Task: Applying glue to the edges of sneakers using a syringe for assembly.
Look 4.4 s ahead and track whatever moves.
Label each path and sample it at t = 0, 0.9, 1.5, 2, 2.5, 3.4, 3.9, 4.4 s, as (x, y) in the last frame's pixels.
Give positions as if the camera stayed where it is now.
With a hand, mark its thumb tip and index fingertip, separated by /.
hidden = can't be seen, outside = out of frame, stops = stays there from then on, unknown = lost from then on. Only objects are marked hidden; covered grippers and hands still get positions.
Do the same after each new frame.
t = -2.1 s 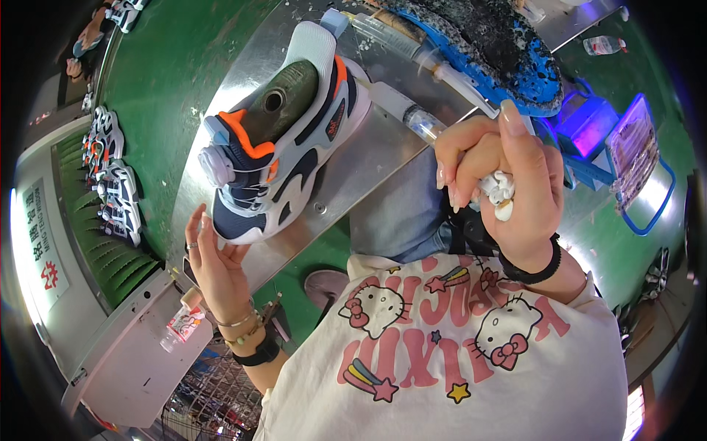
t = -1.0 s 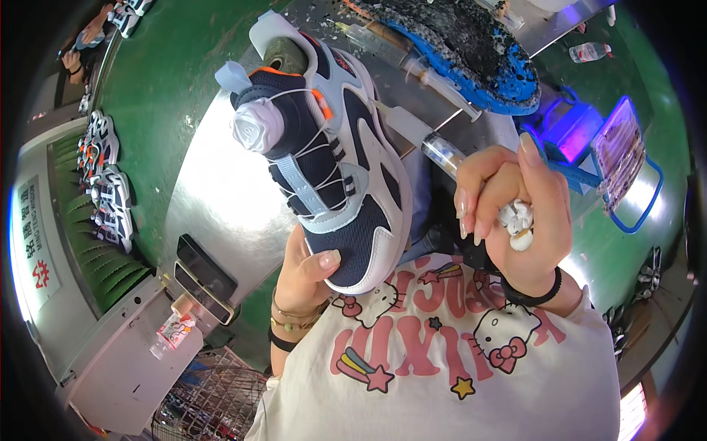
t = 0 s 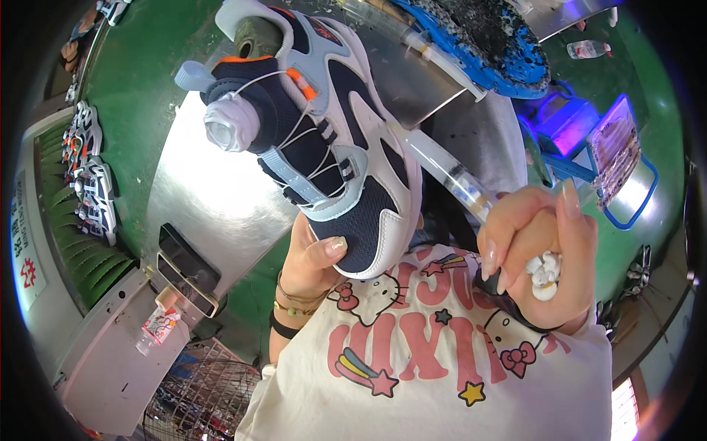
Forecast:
clear glue syringe: (449, 171) (576, 192) (589, 152) (557, 146) (567, 69) (563, 71) (608, 92) (557, 62)
navy and white sneaker: (315, 138) (403, 71) outside hidden (129, 102) (106, 179) stops
left hand: (336, 245)/(351, 182) (471, 143)/(483, 86) (477, 18)/(497, 8) outside (141, 95)/(153, 80) unknown
right hand: (513, 270)/(581, 178) (657, 259)/(596, 331) (673, 266)/(585, 309) (617, 266)/(549, 272) (627, 160)/(552, 180) (632, 85)/(616, 128) (645, 121)/(611, 167) (587, 83)/(555, 122)

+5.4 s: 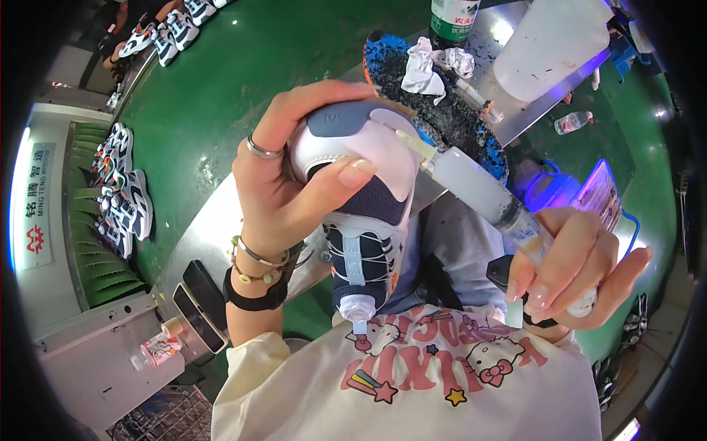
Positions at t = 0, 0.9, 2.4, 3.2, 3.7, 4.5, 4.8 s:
clear glue syringe: (492, 201) (421, 185) (423, 239) (435, 250) (434, 229) (415, 217) (418, 220)
navy and white sneaker: (359, 204) (305, 196) (282, 207) (290, 201) (309, 194) (292, 221) (306, 232)
left hand: (367, 165)/(349, 90) (255, 101)/(254, 71) (232, 87)/(233, 65) (227, 100)/(221, 78) (229, 113)/(220, 98) (240, 274)/(240, 264) (274, 292)/(282, 276)
right hand: (644, 236)/(557, 306) (516, 187)/(487, 247) (502, 236)/(475, 290) (505, 253)/(482, 298) (496, 247)/(468, 251) (467, 242)/(466, 200) (463, 248)/(466, 204)

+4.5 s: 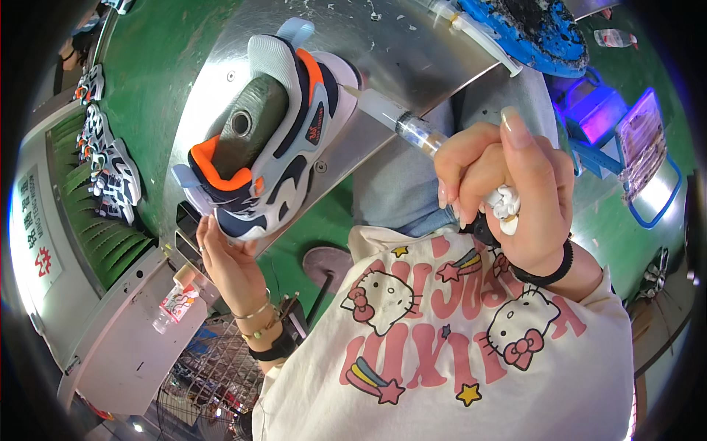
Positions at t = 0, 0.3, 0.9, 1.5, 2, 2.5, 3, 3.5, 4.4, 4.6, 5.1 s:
clear glue syringe: (400, 121) (407, 126) (438, 136) (455, 180) (517, 218) (586, 215) (609, 184) (598, 159) (583, 27) (552, 21) (591, 60)
navy and white sneaker: (271, 138) (290, 148) (322, 155) (335, 153) (348, 146) (378, 107) (398, 78) (369, 7) (124, 102) (111, 159) (114, 162)
left hand: (208, 224)/(211, 210) (250, 236)/(261, 211) (320, 262)/(329, 198) (351, 258)/(363, 188) (388, 248)/(403, 168) (454, 184)/(459, 93) (498, 126)/(496, 46) (459, 25)/(489, 18) (123, 120)/(130, 104) (119, 137)/(123, 128) unknown
right hand: (509, 173)/(510, 86) (500, 182)/(512, 95) (527, 249)/(565, 117) (534, 259)/(567, 194) (626, 276)/(576, 315) (663, 301)/(601, 345) (677, 301)/(603, 333) (667, 301)/(587, 306) unknown

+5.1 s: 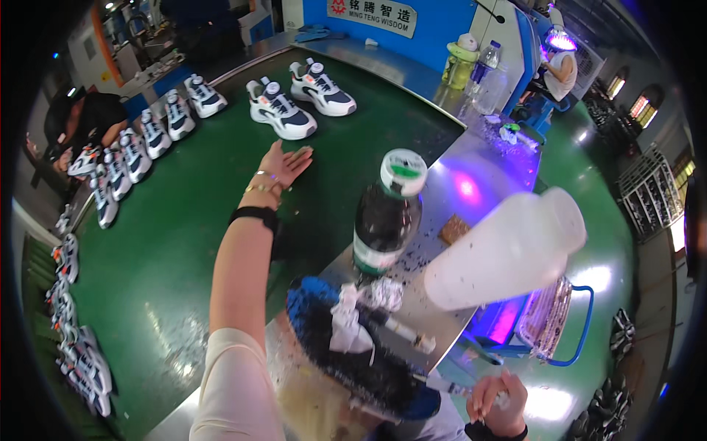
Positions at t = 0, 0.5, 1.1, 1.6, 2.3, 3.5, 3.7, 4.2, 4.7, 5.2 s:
clear glue syringe: (447, 387) (437, 396) (447, 395) outside outside outside outside outside outside outside
navy and white sneaker: (281, 110) (257, 138) (278, 436) hidden outside outside outside outside outside outside
left hand: (285, 136)/(298, 149) (250, 165)/(255, 173) outside outside outside outside/(174, 408) (187, 439)/(163, 403) (177, 420)/(160, 393) (170, 401)/(162, 383) (174, 377)/(166, 363)
right hand: (513, 369)/(492, 410) (490, 394)/(463, 428) (473, 397)/(446, 422) outside outside outside outside outside outside outside

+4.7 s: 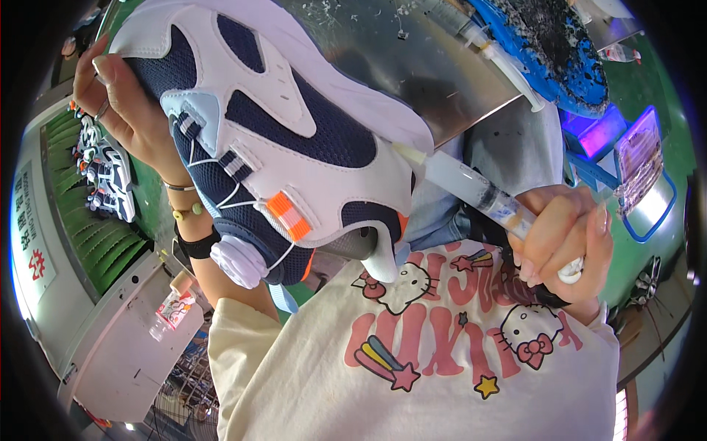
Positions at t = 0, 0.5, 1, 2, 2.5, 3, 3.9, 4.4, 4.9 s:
clear glue syringe: (475, 190) (487, 196) (493, 166) (509, 186) (531, 197) (530, 228) (595, 254) (634, 254) (638, 228)
navy and white sneaker: (271, 138) (290, 124) (295, 103) (352, 172) (389, 173) (391, 169) (430, 148) (467, 120) (476, 98)
left hand: (103, 62)/(106, 47) (137, 46)/(134, 39) (167, 89)/(169, 86) (320, 272)/(321, 223) (386, 277)/(387, 207) (410, 277)/(416, 209) (488, 249)/(506, 189) (546, 206)/(542, 113) (571, 143)/(558, 74)
right hand: (604, 209)/(544, 278) (590, 227)/(540, 281) (565, 222)/(559, 183) (552, 229)/(594, 186) (609, 243)/(581, 235) (558, 284)/(626, 239) (621, 322)/(655, 295) (646, 312)/(642, 303) (662, 325)/(617, 334)

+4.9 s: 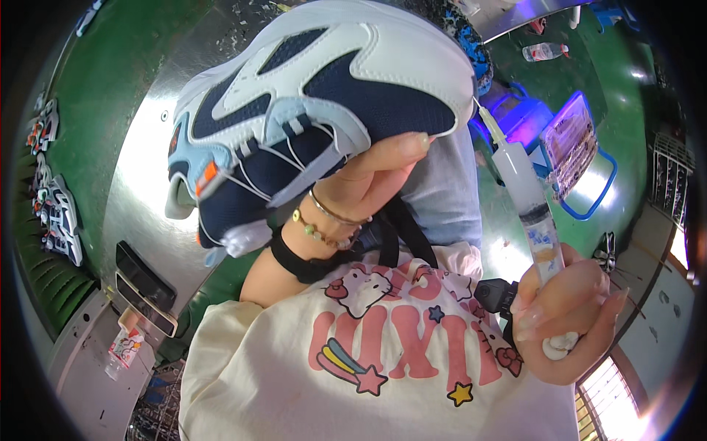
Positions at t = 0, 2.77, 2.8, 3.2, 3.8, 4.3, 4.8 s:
clear glue syringe: (530, 204) (486, 58) (479, 53) (494, 88) (553, 126) (482, 94) (368, 81)
navy and white sneaker: hidden (194, 100) (204, 125) (194, 185) (156, 187) (127, 124) (180, 95)
left hand: (410, 132)/(413, 69) (206, 239)/(191, 211) (214, 262)/(200, 237) (119, 239)/(118, 217) unknown
right hand: (599, 306)/(530, 328) (534, 86)/(484, 132) (533, 79)/(483, 125) (546, 103)/(490, 156) (686, 236)/(608, 318) (643, 163)/(574, 240) (544, 102)/(481, 178)

